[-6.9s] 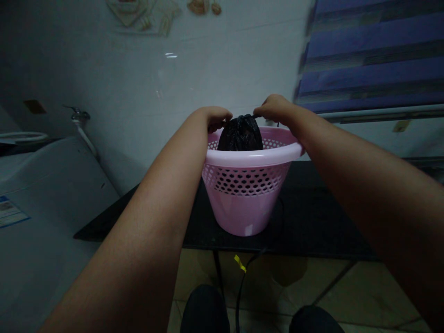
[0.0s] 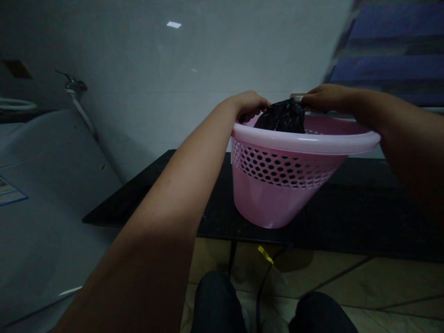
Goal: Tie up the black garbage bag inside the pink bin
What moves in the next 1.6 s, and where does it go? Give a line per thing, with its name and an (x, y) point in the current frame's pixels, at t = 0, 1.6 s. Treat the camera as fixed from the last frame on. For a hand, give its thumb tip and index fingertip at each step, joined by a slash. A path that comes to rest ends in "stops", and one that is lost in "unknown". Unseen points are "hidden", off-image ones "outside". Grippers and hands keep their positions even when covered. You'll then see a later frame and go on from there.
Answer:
left hand: (269, 109)/(267, 112) (272, 111)/(276, 112)

